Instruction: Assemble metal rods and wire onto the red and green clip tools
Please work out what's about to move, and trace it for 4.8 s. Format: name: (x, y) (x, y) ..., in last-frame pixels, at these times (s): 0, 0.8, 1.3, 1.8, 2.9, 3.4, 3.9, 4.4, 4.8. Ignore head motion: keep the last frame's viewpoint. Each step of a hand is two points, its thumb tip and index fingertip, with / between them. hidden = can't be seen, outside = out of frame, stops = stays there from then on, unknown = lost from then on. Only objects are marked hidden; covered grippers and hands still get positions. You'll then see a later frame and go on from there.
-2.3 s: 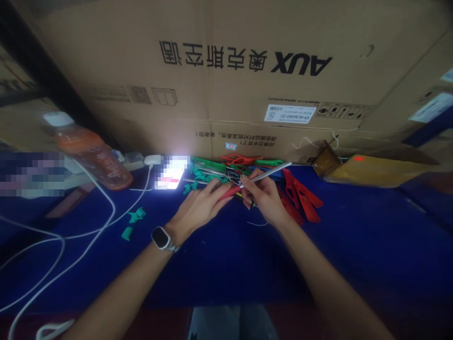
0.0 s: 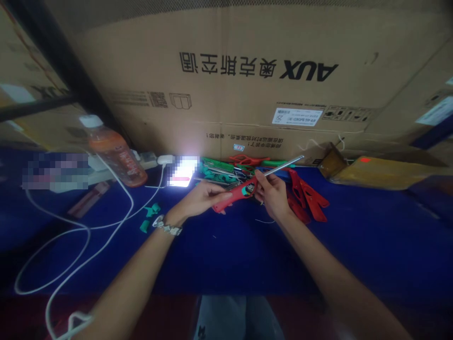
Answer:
red clip tool with metal rod: (237, 194) (230, 207) (233, 207) (238, 189) (242, 194) (239, 189) (232, 199) (237, 197) (222, 185)
left hand: (231, 197)/(231, 203) (238, 178)/(246, 202) (241, 178)/(242, 194) (234, 174)/(233, 176) (235, 182)/(236, 176) (233, 183)/(238, 178) (216, 207)/(227, 195) (229, 196)/(237, 197) (207, 187)/(212, 183)
right hand: (255, 171)/(260, 183) (237, 179)/(240, 187) (240, 177)/(251, 178) (236, 194)/(238, 198) (247, 196)/(240, 190) (233, 192)/(235, 192) (230, 202)/(231, 202) (235, 199)/(234, 198) (255, 204)/(258, 199)

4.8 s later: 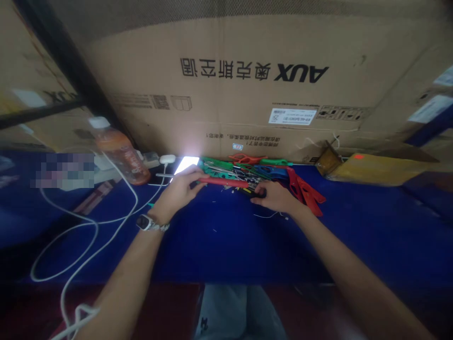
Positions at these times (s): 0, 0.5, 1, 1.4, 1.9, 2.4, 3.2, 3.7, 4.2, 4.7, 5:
red clip tool with metal rod: (221, 181) (209, 172) (213, 176) (218, 181) (232, 212) (231, 201) (224, 199) (224, 199) (225, 200) (222, 199) (226, 201)
black and yellow screwdriver: (248, 192) (247, 183) (232, 191) (249, 179) (264, 171) (265, 168) (274, 178) (275, 178) (273, 177) (273, 178) (281, 176)
left hand: (206, 183)/(211, 179) (196, 177)/(200, 173) (198, 180)/(202, 176) (203, 184)/(207, 182) (217, 214)/(219, 213) (217, 204)/(221, 202) (214, 205)/(217, 200) (212, 206)/(216, 200) (218, 201)/(218, 202) (242, 204)/(249, 200) (242, 204)/(249, 197)
right hand: (253, 200)/(255, 195) (241, 178)/(247, 182) (223, 200)/(230, 192) (244, 184)/(246, 183) (262, 171)/(264, 172) (261, 171)/(263, 166) (266, 180)/(271, 178) (267, 180)/(274, 178) (263, 180)/(270, 178) (264, 181)/(271, 178) (272, 178)/(279, 175)

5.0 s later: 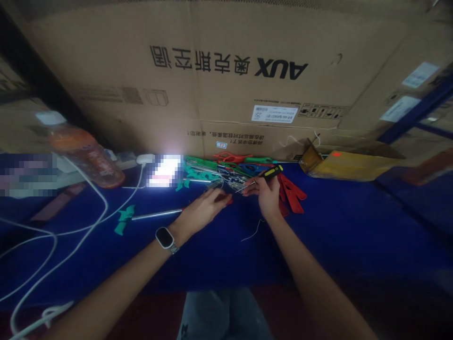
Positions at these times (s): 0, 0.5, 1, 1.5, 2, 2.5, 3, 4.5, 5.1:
red clip tool with metal rod: (208, 203) (209, 203) (208, 204) (217, 202) stops
black and yellow screwdriver: (264, 176) (260, 177) (253, 179) (252, 176) (239, 169) (235, 169) (236, 168) (234, 167) (237, 171)
right hand: (255, 178)/(261, 175) (249, 178)/(257, 176) (241, 183)/(247, 180) (240, 180)/(247, 178) (227, 177)/(233, 174) (225, 178)/(229, 177) (223, 181)/(228, 177) (229, 174)/(231, 177) (230, 182)/(226, 178)

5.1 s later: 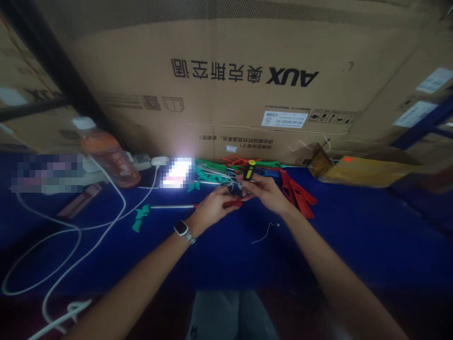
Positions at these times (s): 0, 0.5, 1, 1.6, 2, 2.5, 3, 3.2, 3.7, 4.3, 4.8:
right hand: (243, 184)/(238, 180) (240, 181)/(238, 176) (235, 180)/(242, 174) (237, 183)/(238, 174) (236, 180)/(246, 177) (235, 179)/(247, 179) (238, 185)/(244, 182) (236, 178)/(246, 176) (234, 183)/(246, 184) (238, 183)/(247, 183) (239, 186)/(237, 185)

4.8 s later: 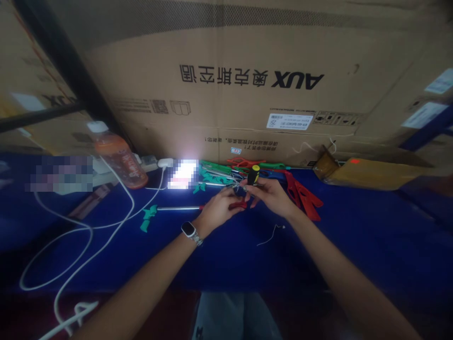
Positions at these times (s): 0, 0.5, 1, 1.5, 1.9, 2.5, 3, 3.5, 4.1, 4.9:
red clip tool with metal rod: (232, 206) (232, 205) (233, 205) (230, 207) (224, 204) (229, 195) (252, 164) (253, 155) (249, 158) (254, 161)
black and yellow screwdriver: (252, 178) (251, 174) (258, 176) (260, 194) (249, 198) stops
left hand: (243, 209)/(246, 203) (244, 209)/(246, 203) (243, 210)/(245, 203) (237, 215)/(239, 191) (220, 210)/(222, 198) (231, 201)/(236, 187) (225, 162)/(230, 162) (228, 155)/(231, 156) (217, 161)/(222, 160) (209, 201)/(214, 203)
right hand: (245, 188)/(242, 186) (245, 183)/(243, 179) (242, 181)/(253, 183) (256, 197)/(269, 209) (248, 204)/(256, 208) (237, 203)/(235, 190) (260, 174)/(259, 166) (262, 161)/(260, 154) (254, 167)/(254, 161) (238, 192)/(238, 192)

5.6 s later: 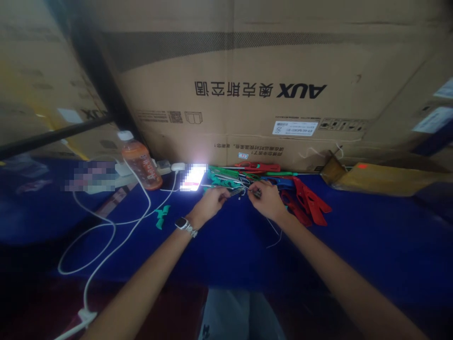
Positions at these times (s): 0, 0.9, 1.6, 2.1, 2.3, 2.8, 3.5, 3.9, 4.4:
green clip tool shell: (226, 174) (221, 171) (224, 189) (223, 189) (223, 190) (227, 188) stops
thin white wire piece: hidden hidden hidden hidden (243, 173) (237, 177) (239, 179) (235, 187) (234, 189)
left hand: (226, 197)/(230, 199) (214, 184)/(215, 183) (218, 179)/(214, 184) (218, 179)/(213, 184) (219, 179)/(215, 184) (225, 177)/(228, 178) (226, 180)/(226, 184) (231, 182)/(228, 190) (228, 183)/(228, 186)
right hand: (249, 193)/(248, 193) (233, 171)/(232, 173) (254, 191)/(255, 191) (251, 182)/(251, 182) (250, 175)/(249, 176) (237, 179)/(239, 175) (246, 188)/(247, 188) (242, 190)/(240, 188) (239, 198)/(234, 190)

